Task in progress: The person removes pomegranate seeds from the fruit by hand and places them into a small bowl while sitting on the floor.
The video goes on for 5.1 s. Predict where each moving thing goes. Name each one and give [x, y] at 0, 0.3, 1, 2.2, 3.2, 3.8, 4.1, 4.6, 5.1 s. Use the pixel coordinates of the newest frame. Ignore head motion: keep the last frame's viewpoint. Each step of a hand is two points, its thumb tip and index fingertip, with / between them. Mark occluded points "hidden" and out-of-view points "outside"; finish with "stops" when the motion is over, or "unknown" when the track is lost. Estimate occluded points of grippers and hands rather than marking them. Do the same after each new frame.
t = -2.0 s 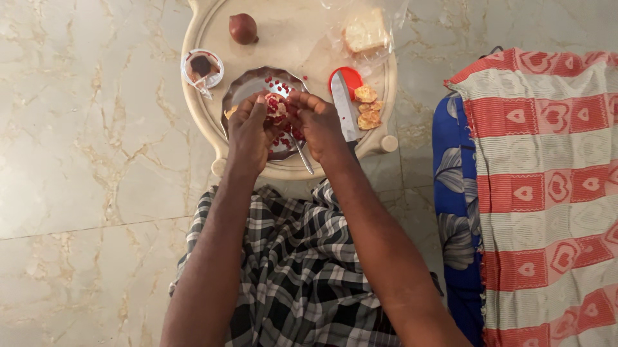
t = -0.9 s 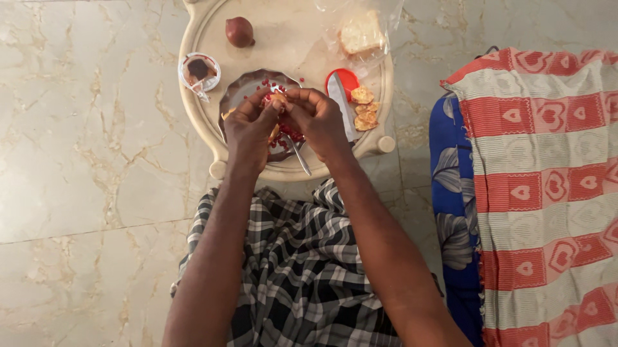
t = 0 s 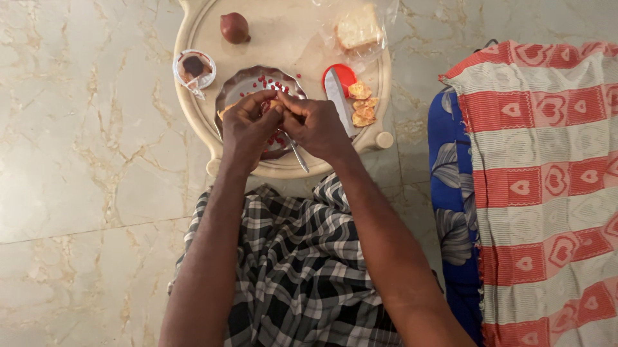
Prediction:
left hand: [278, 108]/[278, 94] [278, 111]/[279, 99] [283, 114]/[283, 101] [278, 115]/[279, 102] [277, 112]/[278, 103] [278, 116]/[277, 105] [280, 113]/[279, 101] [282, 113]/[280, 103] [283, 115]/[281, 106]
right hand: [283, 113]/[278, 91] [284, 114]/[279, 96] [287, 113]/[285, 95] [281, 109]/[281, 99] [281, 109]/[280, 92] [292, 112]/[280, 97] [288, 109]/[280, 93] [287, 110]/[284, 101] [288, 114]/[286, 110]

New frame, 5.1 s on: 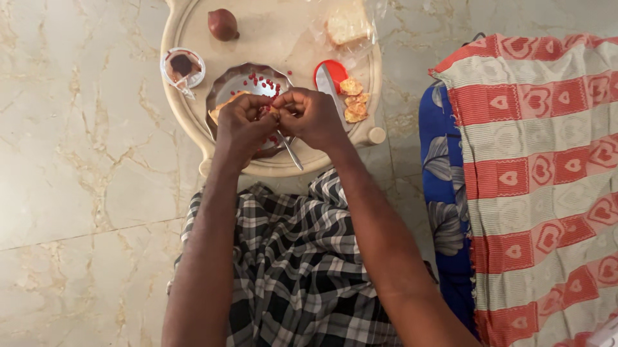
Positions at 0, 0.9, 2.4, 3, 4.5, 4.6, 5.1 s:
left hand: [275, 112]/[273, 103] [263, 101]/[267, 97] [264, 99]/[267, 101] [258, 102]/[259, 97] [259, 110]/[253, 97] [256, 111]/[248, 98] [267, 101]/[268, 97]
right hand: [280, 112]/[278, 107] [283, 106]/[276, 93] [287, 110]/[280, 98] [288, 104]/[282, 97] [285, 103]/[276, 91] [288, 102]/[277, 89] [274, 102]/[271, 91]

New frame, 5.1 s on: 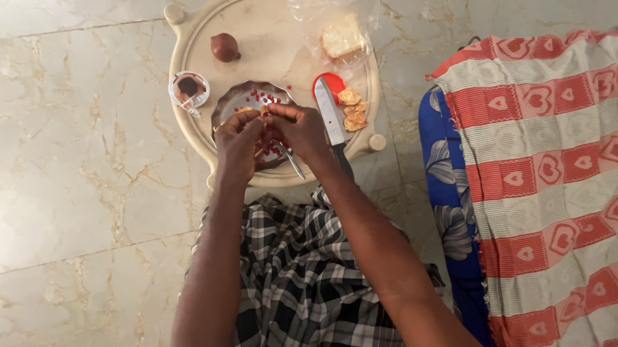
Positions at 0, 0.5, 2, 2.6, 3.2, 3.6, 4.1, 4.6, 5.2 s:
pomegranate chunk: [263, 118] [260, 123] [264, 121] [258, 119] [251, 130] [243, 139] [231, 132] [259, 129] [255, 134]
left hand: [260, 119]/[262, 115] [260, 123]/[264, 127] [259, 123]/[263, 126] [252, 119]/[256, 119] [242, 116]/[247, 118] [232, 120]/[235, 117] [212, 116]/[219, 112] [255, 125]/[259, 120] [245, 118]/[258, 118]
right hand: [269, 119]/[265, 109] [275, 122]/[266, 115] [276, 118]/[269, 117] [263, 123]/[263, 119] [283, 119]/[283, 109] [256, 183]/[273, 151] [307, 244]/[310, 236] [268, 124]/[269, 111] [282, 112]/[278, 117]

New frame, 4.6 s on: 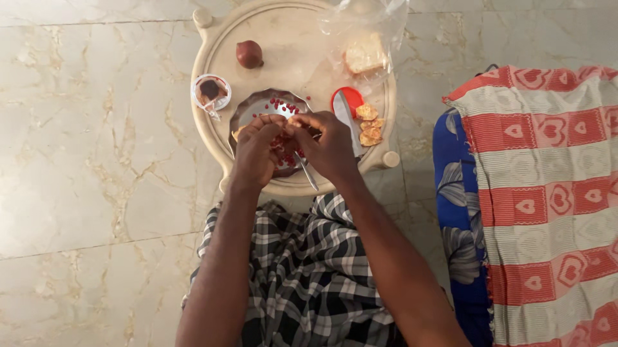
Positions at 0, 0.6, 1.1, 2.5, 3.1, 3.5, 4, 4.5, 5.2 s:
pomegranate peel scrap: hidden [296, 122] [307, 115] hidden [359, 110] stops
left hand: [277, 125]/[281, 121] [266, 118]/[279, 119] [255, 115]/[265, 115] [287, 126]/[278, 107] [297, 133]/[277, 111] [292, 135]/[279, 101] [297, 138]/[285, 109] [294, 138]/[289, 119] [287, 139]/[279, 115]
right hand: [294, 126]/[296, 112] [304, 115]/[298, 120] [324, 111]/[312, 109] [343, 109]/[344, 100] [298, 129]/[295, 118] [298, 127]/[297, 118] [301, 131]/[297, 122] [290, 135]/[291, 125] [292, 134]/[294, 126]

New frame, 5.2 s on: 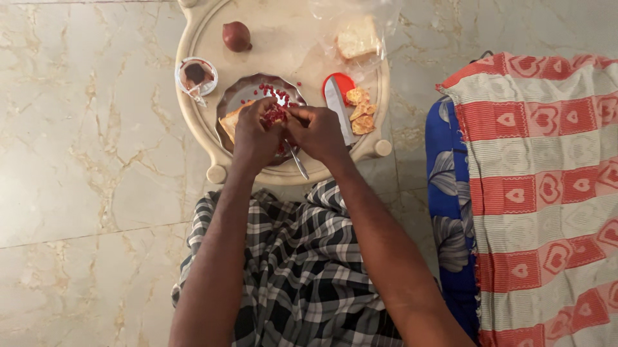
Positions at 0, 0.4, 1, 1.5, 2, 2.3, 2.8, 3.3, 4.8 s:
pomegranate chunk: [274, 116] [273, 113] [277, 116] [275, 119] [267, 113] [265, 107] [258, 123] hidden hidden
small pomegranate piece: hidden hidden hidden hidden [292, 116] [294, 115] [291, 116] [287, 109] [276, 113]
left hand: [280, 124]/[272, 100] [282, 120]/[269, 96] [281, 126]/[282, 104] [281, 125]/[282, 108] [274, 117]/[275, 100] [264, 109]/[265, 92] [256, 96]/[258, 100] [285, 117]/[282, 121] [268, 116]/[267, 116]
right hand: [286, 119]/[288, 111] [290, 116]/[285, 103] [289, 119]/[282, 104] [288, 123]/[281, 107] [300, 112]/[291, 104] [300, 110]/[293, 105] [296, 112]/[289, 104] [293, 111]/[292, 96] [283, 113]/[277, 110]

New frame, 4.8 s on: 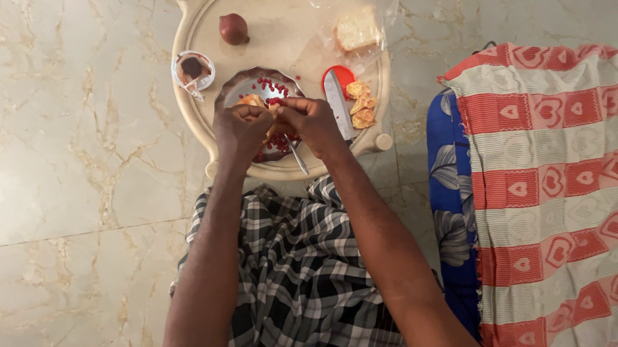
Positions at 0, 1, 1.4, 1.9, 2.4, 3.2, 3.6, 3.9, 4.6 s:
left hand: [266, 112]/[265, 112] [273, 109]/[268, 105] [274, 111]/[269, 107] [274, 111]/[271, 108] [271, 110]/[268, 106] [273, 112]/[270, 105] [274, 113]/[270, 104] [275, 112]/[274, 103] [263, 107]/[265, 106]

